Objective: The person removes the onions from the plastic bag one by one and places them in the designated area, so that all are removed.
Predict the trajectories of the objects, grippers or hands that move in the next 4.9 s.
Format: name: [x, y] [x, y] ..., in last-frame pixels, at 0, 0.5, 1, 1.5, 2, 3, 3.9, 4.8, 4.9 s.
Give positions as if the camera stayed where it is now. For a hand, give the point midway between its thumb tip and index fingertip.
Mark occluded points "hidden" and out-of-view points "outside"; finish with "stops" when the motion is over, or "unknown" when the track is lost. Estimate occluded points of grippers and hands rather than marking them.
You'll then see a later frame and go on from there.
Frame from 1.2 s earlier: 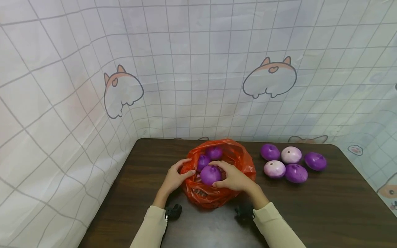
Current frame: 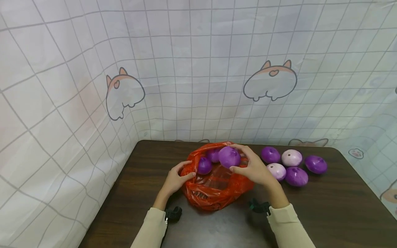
purple onion: [230, 157] [238, 153] [245, 151] [256, 149] [265, 147] [294, 153] [312, 158] [321, 166] [321, 168]
right hand: [229, 156] [237, 152] [244, 149] [254, 147] [263, 145] [290, 150] [308, 154] [316, 162] [316, 163]

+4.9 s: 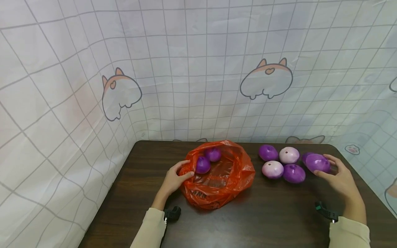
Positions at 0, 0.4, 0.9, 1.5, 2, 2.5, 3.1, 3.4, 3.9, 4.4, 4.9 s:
purple onion: [318, 164] [320, 170] [316, 174] stops
right hand: [313, 159] [314, 165] [311, 170] [311, 171] [310, 169] [314, 160] [288, 148] [265, 150] [225, 165] [208, 164] [201, 163]

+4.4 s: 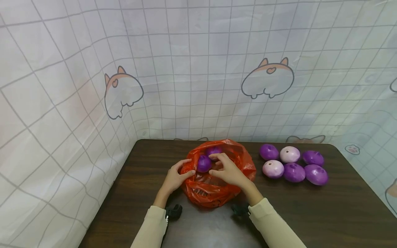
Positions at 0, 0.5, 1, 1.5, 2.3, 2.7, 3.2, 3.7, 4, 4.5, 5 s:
purple onion: [204, 163] [204, 163] [205, 165] [205, 167] [208, 167] [213, 162] [227, 159] [246, 158] [257, 159] [271, 159] [277, 163]
right hand: [209, 162] [202, 161] [202, 164] [201, 166] [207, 165] [213, 161] [227, 159] [246, 159] [256, 159] [270, 159] [276, 162]

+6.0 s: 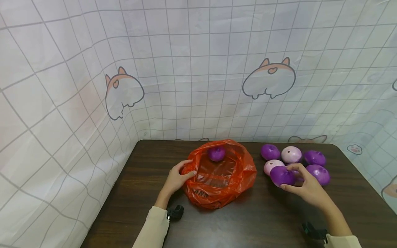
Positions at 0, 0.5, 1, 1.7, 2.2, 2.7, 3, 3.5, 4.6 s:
purple onion: [282, 177] [281, 183] [280, 186] [280, 186] [280, 186] [279, 187] [279, 187] [274, 186] [274, 186]
right hand: [280, 175] [279, 181] [277, 183] [279, 183] [278, 183] [278, 184] [279, 184] [283, 178] [225, 154]

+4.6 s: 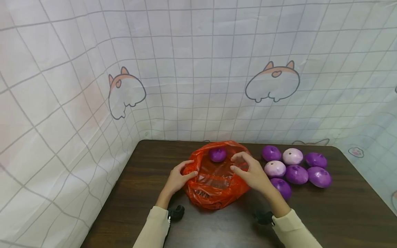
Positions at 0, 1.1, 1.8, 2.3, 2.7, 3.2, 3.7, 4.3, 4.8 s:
purple onion: [218, 155] [217, 157] [215, 161] [215, 165] [215, 167] [215, 168] [215, 165] [216, 165] [223, 164]
right hand: [230, 162] [213, 157] [211, 158] [211, 162] [211, 164] [211, 165] [211, 163] [213, 163] [220, 163]

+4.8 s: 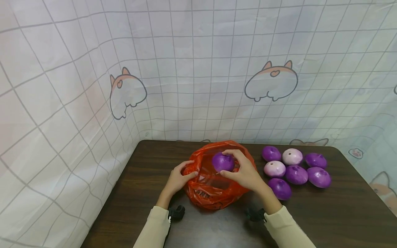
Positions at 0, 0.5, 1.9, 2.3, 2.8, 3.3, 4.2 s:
purple onion: [223, 163] [236, 165] [291, 175] [302, 181] [308, 188] [306, 191] [305, 194]
right hand: [221, 161] [234, 163] [287, 172] [297, 177] [302, 183] [301, 186] [297, 189]

